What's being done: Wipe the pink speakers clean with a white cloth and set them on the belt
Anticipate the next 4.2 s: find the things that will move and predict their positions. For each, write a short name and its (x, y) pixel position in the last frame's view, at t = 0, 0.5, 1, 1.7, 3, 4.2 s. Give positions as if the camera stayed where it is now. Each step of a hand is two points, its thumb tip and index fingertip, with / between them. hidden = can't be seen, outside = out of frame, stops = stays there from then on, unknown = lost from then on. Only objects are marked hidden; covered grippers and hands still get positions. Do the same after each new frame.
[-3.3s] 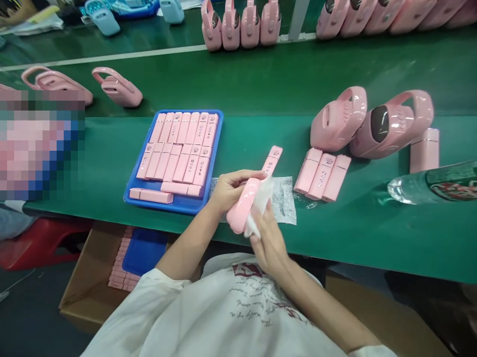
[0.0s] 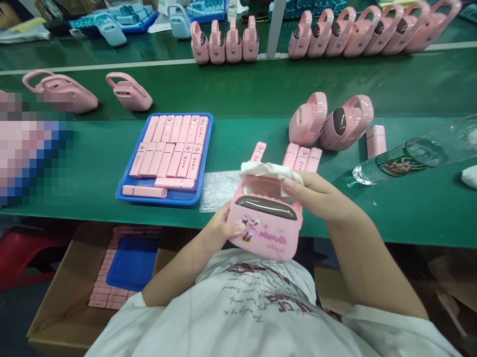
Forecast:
pink speaker with handle: (265, 218) (255, 159) (251, 184) (254, 176) (190, 141) (226, 73)
pink speaker with handle: (131, 93) (131, 93) (131, 93) (131, 93) (131, 93) (145, 68)
white cloth: (270, 173) (252, 189) (249, 197) (246, 207) (249, 191) (242, 129)
pink rectangular microphone: (258, 153) (258, 153) (258, 153) (258, 153) (250, 156) (243, 85)
left hand: (249, 226)/(260, 203) (237, 190)/(246, 183) (229, 179)/(259, 183) (242, 182)/(258, 181) (196, 167)/(177, 131) (162, 79)/(156, 72)
right hand: (274, 182)/(249, 177) (247, 219)/(232, 203) unknown

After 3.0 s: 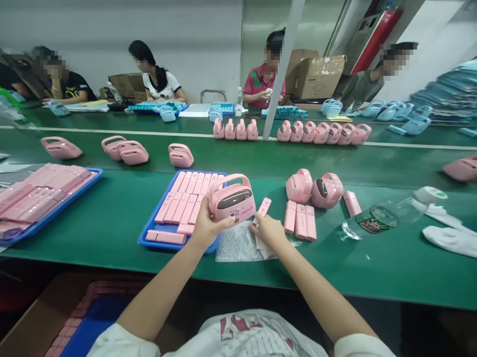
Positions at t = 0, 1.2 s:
pink speaker with handle: (233, 200) (244, 151)
pink speaker with handle: (180, 156) (195, 152)
white cloth: (262, 241) (254, 187)
pink rectangular microphone: (263, 209) (255, 159)
left hand: (235, 218)/(220, 191) (199, 150)/(195, 146)
right hand: (252, 225)/(253, 215) (253, 177)/(247, 176)

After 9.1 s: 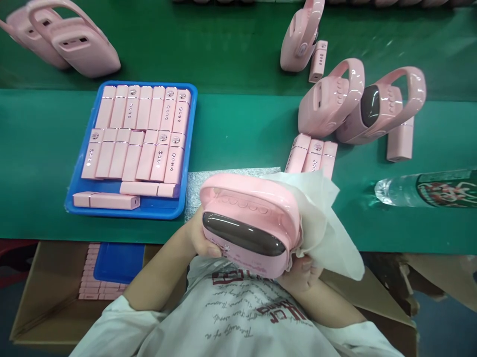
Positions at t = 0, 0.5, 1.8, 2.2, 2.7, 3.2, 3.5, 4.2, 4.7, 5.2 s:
pink speaker with handle: (248, 226) (255, 216) hidden (227, 174) (213, 166) (241, 107) (213, 4) (162, 38) (187, 36) (187, 36)
pink speaker with handle: (83, 45) (83, 45) (83, 45) (83, 45) (83, 45) (83, 45) (83, 45) (83, 45) (99, 44) (220, 176)
white cloth: hidden (306, 176) (202, 216) (281, 174) (259, 186) (272, 184) (264, 194) (207, 80) (256, 139) (276, 146)
pink rectangular microphone: (297, 155) (297, 155) (297, 155) (297, 155) (297, 155) (285, 156) (275, 159) (198, 56) (222, 56) (222, 56)
left hand: (210, 247)/(225, 199) (241, 247)/(257, 193) unknown

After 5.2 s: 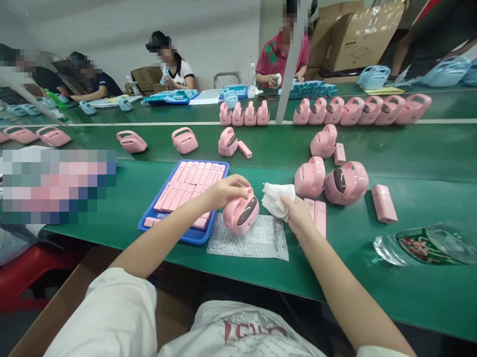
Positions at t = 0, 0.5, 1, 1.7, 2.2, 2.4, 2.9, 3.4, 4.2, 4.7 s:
pink speaker with handle: (241, 211) (251, 210) (242, 205) (242, 206) (240, 210) (241, 212) (240, 215) (242, 217) (254, 214) (245, 224)
white cloth: (278, 199) (269, 198) (252, 198) (251, 196) (263, 203) (264, 204) (265, 206) (266, 206) (275, 196) (267, 199)
left hand: (246, 193)/(250, 192) (257, 208)/(256, 188) (226, 187)/(246, 186) (243, 192)/(247, 185) (233, 204)/(234, 190) (232, 205)/(231, 191) (233, 206)/(231, 192) (241, 210)/(241, 195) (239, 203)/(241, 192) (243, 201)/(247, 195)
right hand: (278, 193)/(276, 192) (270, 200)/(262, 198) (247, 221)/(243, 200) (254, 211)/(244, 201) (262, 205)/(256, 210) (264, 207)/(256, 206) (263, 211)/(256, 209) (262, 212)/(255, 207) (282, 205)/(271, 197) (276, 208)/(259, 201)

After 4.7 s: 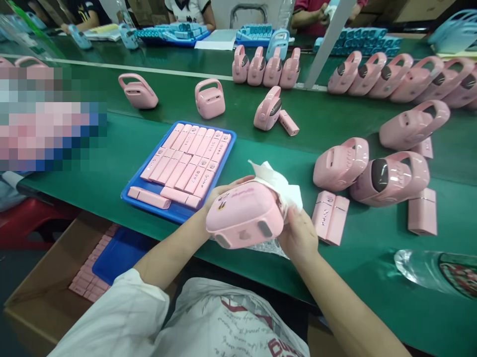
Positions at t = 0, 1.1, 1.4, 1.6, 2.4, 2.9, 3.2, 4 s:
pink speaker with handle: (244, 213) (244, 188) (242, 185) (251, 181) (270, 216) (270, 207) (278, 200) (285, 189)
pink speaker with handle: (210, 99) (210, 99) (210, 99) (210, 99) (210, 99) (226, 98) (236, 107) (232, 224)
white cloth: (280, 187) (274, 200) (257, 199) (251, 196) (287, 201) (291, 187) (317, 194) (322, 191)
left hand: (245, 185)/(253, 178) (227, 178)/(227, 167) (229, 183)/(228, 166) (233, 179)/(234, 168) (267, 221)/(298, 197) (227, 98)/(222, 80) (231, 92)/(229, 94) (224, 202)/(239, 212)
right hand: (292, 203)/(267, 188) (260, 218)/(258, 191) (244, 229)/(230, 220) (247, 219)/(229, 207) (277, 204)/(277, 198) (292, 194)/(290, 193) (301, 187)/(301, 188) (309, 182)/(311, 178)

